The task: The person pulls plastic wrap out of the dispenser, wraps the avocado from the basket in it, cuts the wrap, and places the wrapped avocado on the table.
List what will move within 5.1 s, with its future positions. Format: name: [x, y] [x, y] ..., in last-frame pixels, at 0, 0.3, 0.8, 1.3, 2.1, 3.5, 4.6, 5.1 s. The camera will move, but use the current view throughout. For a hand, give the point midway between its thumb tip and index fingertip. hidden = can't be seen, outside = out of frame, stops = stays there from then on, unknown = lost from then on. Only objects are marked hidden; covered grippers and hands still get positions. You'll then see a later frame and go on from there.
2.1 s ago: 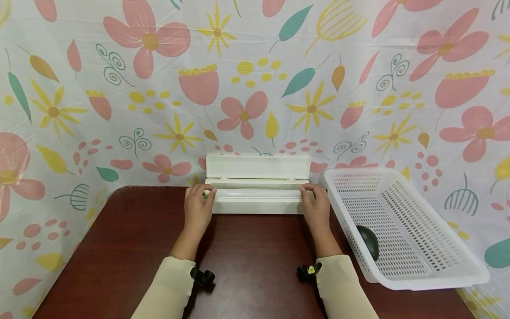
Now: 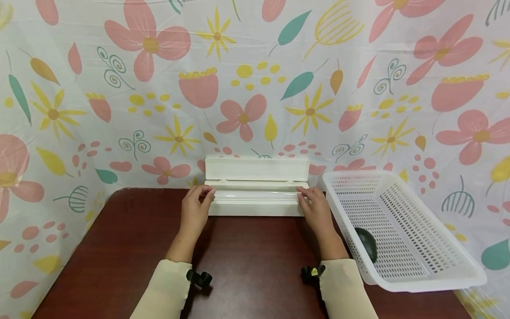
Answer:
left hand: [223, 191] [224, 193] [222, 194] [221, 191] [220, 187] [217, 185] stops
right hand: [305, 193] [308, 193] [310, 193] [313, 191] [316, 187] [321, 183] [326, 188] [329, 191]

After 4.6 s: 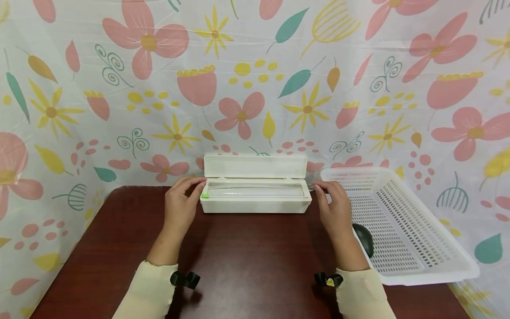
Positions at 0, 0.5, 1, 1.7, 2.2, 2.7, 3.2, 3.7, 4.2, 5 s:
clear plastic wrap: [257, 186] [258, 187] [258, 187] [259, 189] [259, 191] [259, 194] [260, 199] [260, 207] [259, 216] [258, 226]
left hand: [214, 181] [214, 181] [212, 180] [211, 182] [210, 187] [208, 190] [207, 199] [206, 214] [209, 231] [212, 257]
right hand: [323, 185] [326, 187] [328, 189] [331, 194] [333, 197] [334, 199] [337, 207] [336, 216] [334, 223] [326, 239]

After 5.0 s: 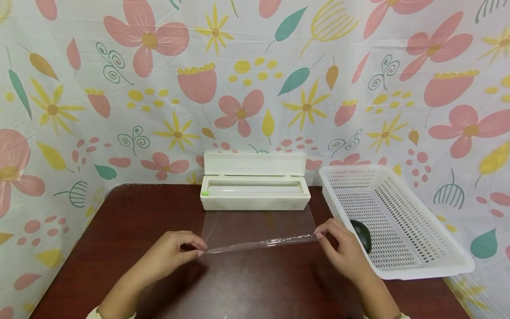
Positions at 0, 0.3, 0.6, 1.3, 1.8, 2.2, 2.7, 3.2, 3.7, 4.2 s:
clear plastic wrap: [258, 222] [258, 225] [257, 227] [256, 232] stops
left hand: [212, 252] [213, 257] [214, 258] [215, 263] [216, 263] [215, 263] [215, 262] [218, 257] [219, 249] [220, 246]
right hand: [325, 235] [322, 241] [319, 246] [314, 258] [313, 260] [313, 260] [316, 262] [314, 248] [327, 231] [339, 224]

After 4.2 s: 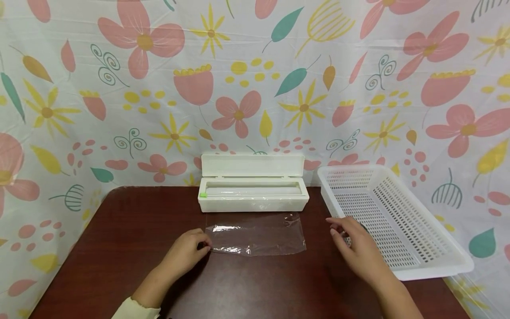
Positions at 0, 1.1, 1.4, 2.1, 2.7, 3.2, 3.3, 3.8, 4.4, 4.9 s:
right hand: [338, 225] [365, 220] [367, 222] [365, 228] stops

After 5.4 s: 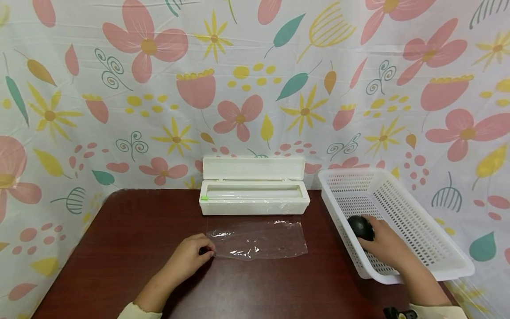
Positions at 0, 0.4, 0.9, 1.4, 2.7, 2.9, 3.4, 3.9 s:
dark green avocado: [361, 228] [362, 224] [362, 221] [361, 217] [341, 217] [337, 219] [326, 224] [314, 227]
right hand: [367, 228] [368, 224] [369, 219] [368, 215] [347, 216] [343, 217] [331, 221] [320, 225]

